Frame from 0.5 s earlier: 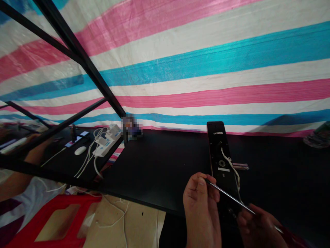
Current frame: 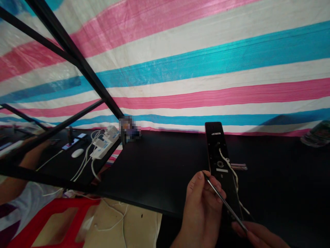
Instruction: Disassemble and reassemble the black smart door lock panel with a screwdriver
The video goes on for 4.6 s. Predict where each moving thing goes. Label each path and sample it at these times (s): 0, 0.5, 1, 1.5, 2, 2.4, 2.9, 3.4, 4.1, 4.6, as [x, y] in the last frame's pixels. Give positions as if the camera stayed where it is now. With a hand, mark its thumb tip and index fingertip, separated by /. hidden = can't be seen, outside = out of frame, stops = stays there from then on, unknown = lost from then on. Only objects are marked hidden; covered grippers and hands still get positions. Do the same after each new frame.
screwdriver with purple and red handle: hidden [278, 234] [255, 119] [254, 115] [250, 117] [232, 104] [232, 105] [233, 104] [236, 103] [236, 104]
small dark screw: [205, 176] [219, 157] [224, 119] [222, 120] hidden hidden hidden hidden hidden hidden
left hand: [202, 173]/[208, 175] [216, 169]/[218, 170] [220, 185]/[210, 169] [218, 183]/[211, 169] [216, 182]/[211, 168] stops

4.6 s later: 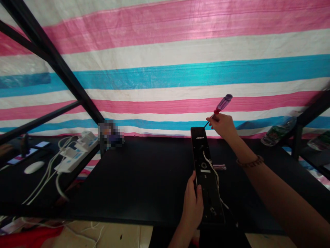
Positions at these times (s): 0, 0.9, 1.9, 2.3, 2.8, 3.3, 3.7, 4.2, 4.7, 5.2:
screwdriver with purple and red handle: [216, 112] [224, 114] [210, 128] [235, 116] [228, 118] [223, 119] [216, 116] [213, 113] [261, 149] [279, 189]
small dark screw: hidden hidden hidden [205, 121] [208, 129] hidden hidden hidden hidden hidden
left hand: [200, 184]/[196, 172] [197, 184]/[196, 173] [198, 183]/[196, 173] [199, 183]/[197, 173] [199, 182]/[196, 173] [200, 183]/[197, 172] [200, 183]/[197, 173] [199, 184]/[198, 173] [176, 177]/[178, 169] [169, 172]/[173, 171]
right hand: [207, 119]/[209, 124] [217, 117]/[214, 121] [206, 130]/[207, 135] [226, 116]/[221, 118] [221, 120]/[217, 122] [216, 121]/[213, 124] [209, 118]/[211, 125] [205, 118]/[207, 123] [236, 142]/[233, 145] [253, 177]/[248, 178]

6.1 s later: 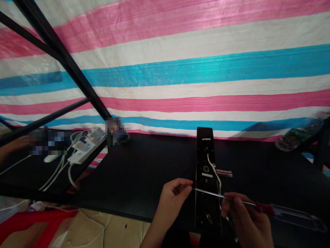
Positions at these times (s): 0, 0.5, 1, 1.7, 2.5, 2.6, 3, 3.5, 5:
screwdriver with purple and red handle: [264, 208] [270, 206] [275, 208] [275, 213] [270, 247] [259, 231] [234, 175] [206, 151] [248, 184]
small dark screw: [193, 185] [199, 192] [201, 198] [198, 206] [190, 187] [196, 176] hidden hidden hidden
left hand: [192, 187]/[192, 185] [197, 192]/[198, 192] [201, 193]/[200, 194] [196, 206]/[197, 208] [189, 184]/[190, 186] [193, 178]/[196, 179] [200, 188]/[194, 175] [200, 191]/[197, 178] [199, 159]/[200, 158]
right hand: [233, 200]/[224, 196] [241, 199]/[232, 197] [242, 201]/[233, 201] [242, 206]/[231, 206] [226, 218]/[218, 210] [222, 202]/[214, 196] [215, 169]/[212, 168] [196, 154]/[201, 162] [214, 167]/[216, 169]

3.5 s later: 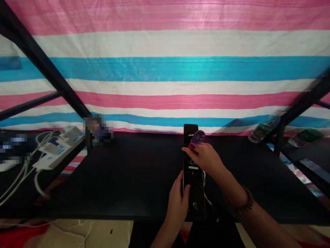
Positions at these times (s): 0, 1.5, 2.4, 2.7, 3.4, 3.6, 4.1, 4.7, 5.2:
screwdriver with purple and red handle: [192, 146] [227, 171] [208, 148] [202, 150] [204, 160] [204, 168] [202, 163] hidden hidden
left hand: [187, 184]/[185, 172] [186, 154]/[187, 154] [187, 156]/[186, 154] [182, 144]/[189, 146] [183, 145]/[191, 149] [182, 144]/[190, 150] [181, 144]/[188, 150] [182, 147]/[181, 144] [182, 148]/[181, 146]
right hand: [183, 150]/[188, 156] [200, 160]/[201, 162] [201, 152]/[201, 154] [198, 155]/[198, 159] [199, 158]/[198, 158] [195, 158]/[194, 160] [194, 155]/[192, 158] [191, 157]/[189, 156] [193, 155]/[190, 155]

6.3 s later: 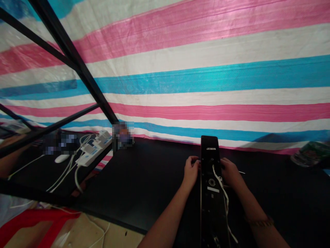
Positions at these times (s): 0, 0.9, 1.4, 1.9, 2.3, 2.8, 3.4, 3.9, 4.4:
screwdriver with purple and red handle: [214, 165] [217, 165] [218, 167] [218, 166] [217, 166] [217, 165] [217, 165] [214, 164] [206, 163]
left hand: [200, 160]/[199, 159] [135, 140]/[135, 137] [125, 130]/[119, 126] [127, 144]/[118, 139] [124, 140]/[115, 138] [124, 140]/[117, 138] [173, 156]/[173, 154] [196, 164]/[199, 159] [198, 164]/[200, 161]

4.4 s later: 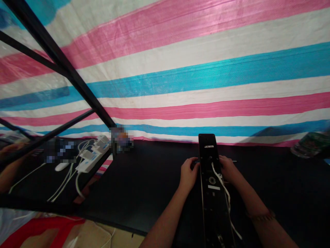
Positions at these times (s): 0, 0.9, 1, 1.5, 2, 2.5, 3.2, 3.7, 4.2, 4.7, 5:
screwdriver with purple and red handle: [206, 161] [195, 157] [194, 156] [196, 155] [196, 155] [197, 156] [200, 156] [200, 157] stops
left hand: [198, 163]/[200, 159] [183, 154]/[184, 154] [181, 153]/[182, 154] [183, 154]/[184, 153] [185, 155]/[185, 154] [183, 154]/[184, 154] [187, 156]/[185, 157] [187, 158]/[186, 158] stops
right hand: [215, 164]/[212, 165] [218, 160]/[215, 160] [218, 158]/[215, 158] [227, 153]/[224, 152] [228, 152]/[228, 157] [227, 152]/[226, 156] [231, 151]/[232, 157] [231, 151]/[231, 154] stops

